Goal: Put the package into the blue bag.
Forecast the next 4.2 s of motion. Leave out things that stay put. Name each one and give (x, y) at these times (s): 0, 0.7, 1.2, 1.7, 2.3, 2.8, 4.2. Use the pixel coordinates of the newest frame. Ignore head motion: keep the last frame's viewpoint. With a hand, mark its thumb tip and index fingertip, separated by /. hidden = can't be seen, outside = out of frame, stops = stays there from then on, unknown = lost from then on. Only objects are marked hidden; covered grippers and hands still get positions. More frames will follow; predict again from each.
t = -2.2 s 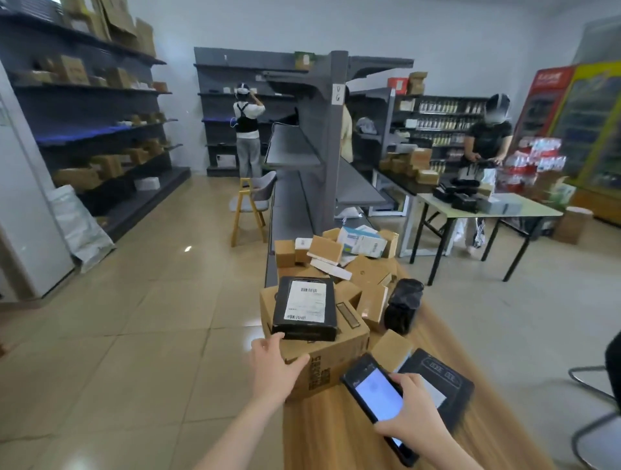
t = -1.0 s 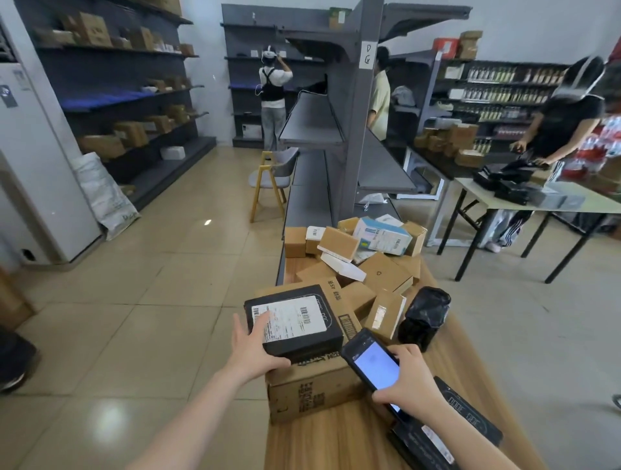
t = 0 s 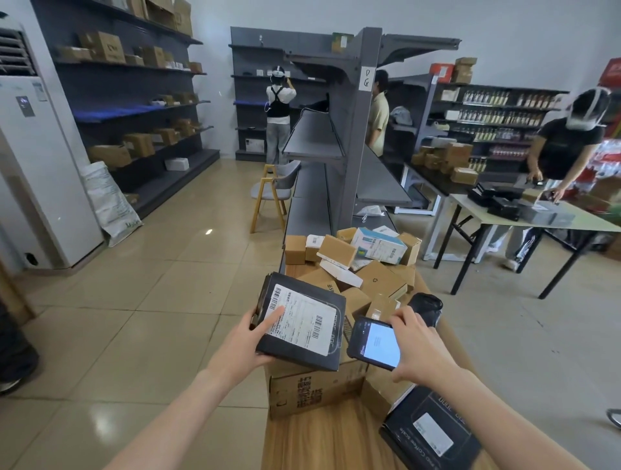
black box with large shipping label: (301, 322) (278, 332) (70, 444) hidden hidden hidden outside
black handheld scanner phone: (383, 346) (363, 362) (226, 426) outside hidden hidden outside
left hand: (275, 355)/(280, 306) (258, 371)/(250, 320) outside/(14, 460) unknown
right hand: (380, 372)/(381, 317) (353, 394)/(370, 337) (219, 467)/(236, 389) outside unknown

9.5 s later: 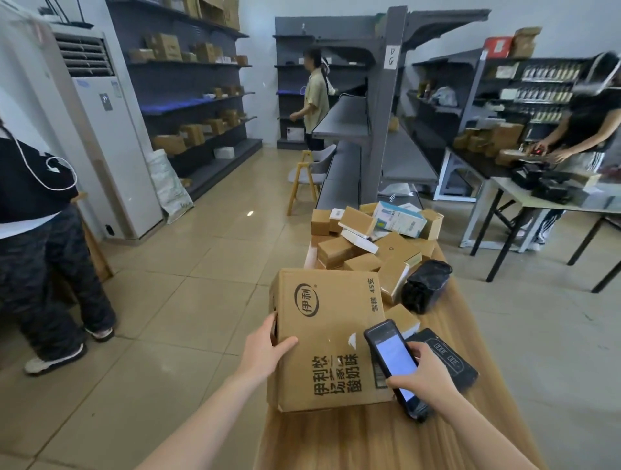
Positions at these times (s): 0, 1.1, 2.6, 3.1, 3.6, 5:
large printed cardboard carton: (330, 339) (311, 344) (317, 336) (329, 356) (335, 347) (329, 365)
black handheld scanner phone: (397, 366) (397, 319) (378, 346) (425, 369) (443, 381) (375, 417)
left hand: (298, 337)/(277, 310) (307, 350)/(320, 324) (301, 356)/(300, 321) (319, 345)/(332, 328) (327, 351)/(324, 326) (303, 316)/(305, 293)
right hand: (385, 383)/(405, 345) (387, 338)/(407, 299) (367, 365)/(388, 327) (414, 386)/(435, 349) (430, 399)/(454, 359) (364, 442)/(384, 391)

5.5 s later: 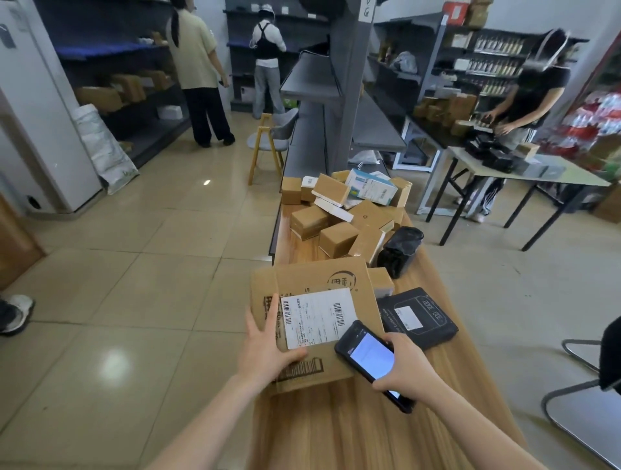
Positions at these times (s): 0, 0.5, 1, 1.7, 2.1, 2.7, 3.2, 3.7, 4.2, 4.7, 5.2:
large printed cardboard carton: (315, 325) (323, 321) (324, 320) (289, 339) (175, 412) outside outside outside outside outside outside
black handheld scanner phone: (375, 362) (404, 323) (400, 327) (330, 345) (222, 393) outside outside outside outside outside outside
left hand: (310, 349)/(272, 293) (301, 345)/(281, 295) (300, 345)/(281, 296) (256, 349)/(239, 312) (124, 457)/(71, 425) unknown
right hand: (370, 385)/(379, 339) (409, 348)/(402, 296) (404, 353)/(403, 303) (320, 365)/(338, 325) (213, 423)/(223, 363) outside unknown

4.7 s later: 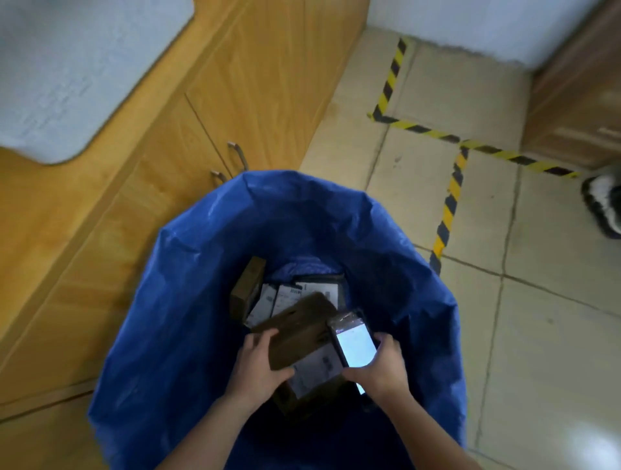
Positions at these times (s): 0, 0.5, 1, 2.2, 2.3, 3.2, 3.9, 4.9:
black handheld scanner phone: (356, 352) outside hidden hidden hidden hidden hidden hidden
left hand: (294, 366)/(279, 328) outside/(385, 464) unknown
right hand: (343, 372)/(372, 336) outside unknown

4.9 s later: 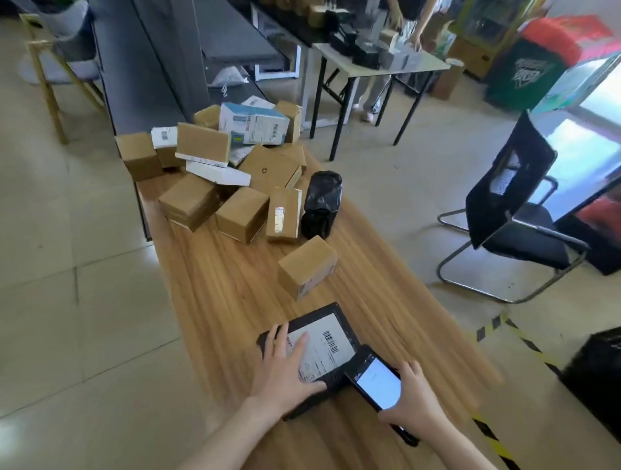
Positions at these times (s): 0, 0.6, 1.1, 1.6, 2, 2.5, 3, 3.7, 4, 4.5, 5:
black box with white lettering and sticker: (312, 357) (303, 349) (301, 348) (299, 346) (271, 362) outside hidden hidden hidden outside hidden
black handheld scanner phone: (380, 390) (379, 381) (379, 381) (349, 380) (307, 390) outside outside hidden hidden outside hidden
left hand: (326, 380)/(306, 327) (282, 392)/(294, 331) (283, 381)/(285, 317) (282, 373)/(275, 313) (251, 402)/(237, 344) outside unknown
right hand: (372, 416)/(391, 368) (385, 413)/(388, 368) (384, 412)/(390, 366) (339, 400)/(360, 366) (294, 413)/(312, 367) outside outside unknown

